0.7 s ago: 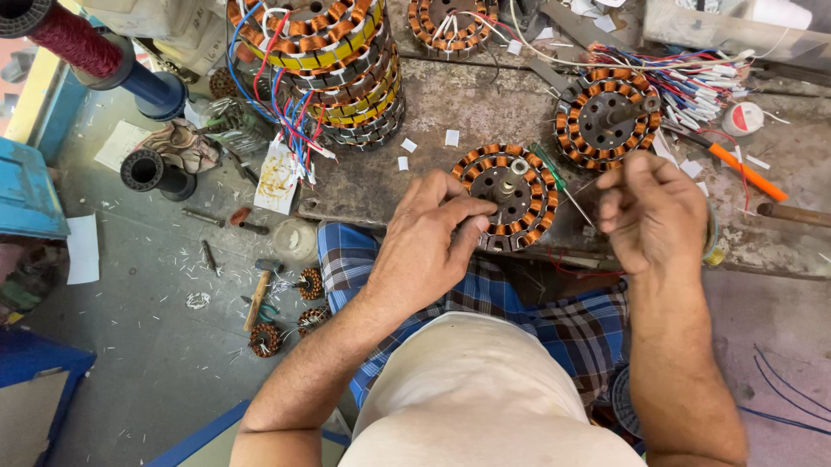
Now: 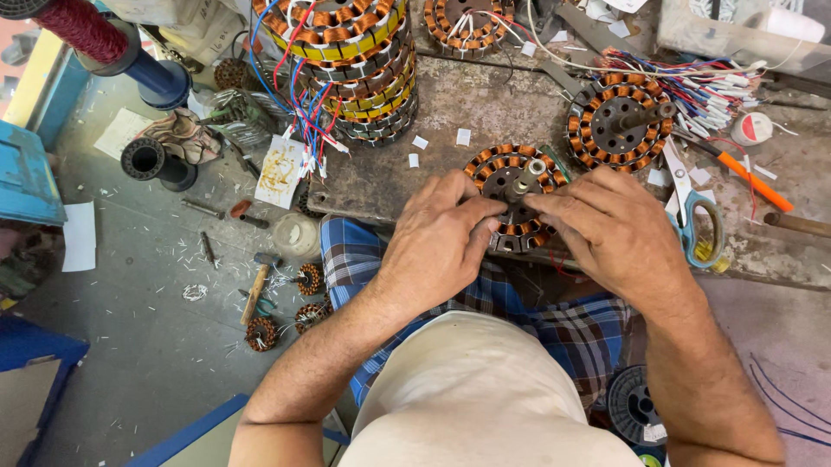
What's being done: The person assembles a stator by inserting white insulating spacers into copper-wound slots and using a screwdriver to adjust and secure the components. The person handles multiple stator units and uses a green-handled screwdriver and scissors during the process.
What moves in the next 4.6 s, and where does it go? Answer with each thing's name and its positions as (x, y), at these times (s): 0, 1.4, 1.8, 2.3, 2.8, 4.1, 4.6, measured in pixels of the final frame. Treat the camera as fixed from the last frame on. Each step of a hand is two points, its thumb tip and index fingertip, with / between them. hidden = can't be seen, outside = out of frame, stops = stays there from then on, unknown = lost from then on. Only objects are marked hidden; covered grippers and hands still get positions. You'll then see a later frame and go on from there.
green-handled screwdriver: (562, 170) (562, 170) (562, 170) (577, 182) (740, 268) (654, 254) (700, 220)
left hand: (493, 228)/(499, 209) (494, 235)/(508, 217) (491, 235)/(504, 216) (494, 230)/(502, 210) (497, 229)/(510, 211) (520, 221)/(516, 214) (521, 206)/(516, 198)
right hand: (552, 224)/(533, 199) (545, 201)/(543, 180) (593, 195)/(589, 177) (583, 220)/(590, 194) (661, 245)/(707, 238) (597, 240)/(637, 244) (649, 209)/(697, 203)

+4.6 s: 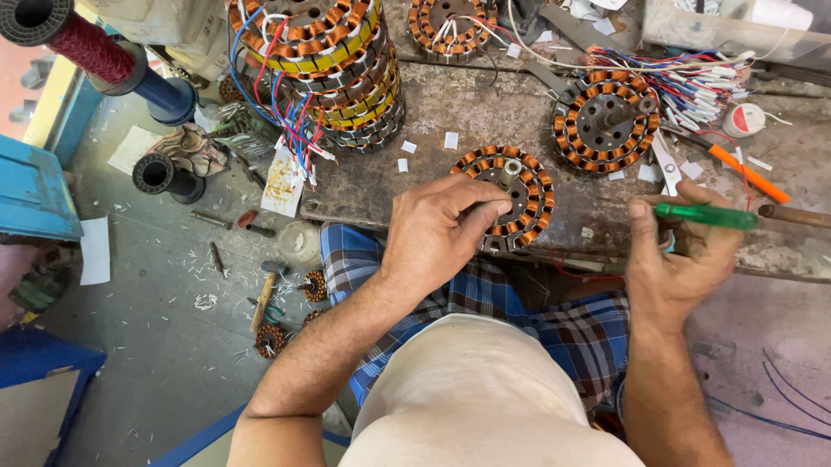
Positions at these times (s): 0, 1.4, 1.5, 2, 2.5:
left hand: (505, 205)/(501, 197) (459, 227)/(460, 221) (455, 237)/(456, 229) (474, 282)/(483, 267) (498, 280)/(492, 269)
right hand: (640, 203)/(687, 195) (509, 225)/(516, 214) (511, 222)/(509, 214) (500, 224)/(489, 214) (503, 224)/(508, 207)

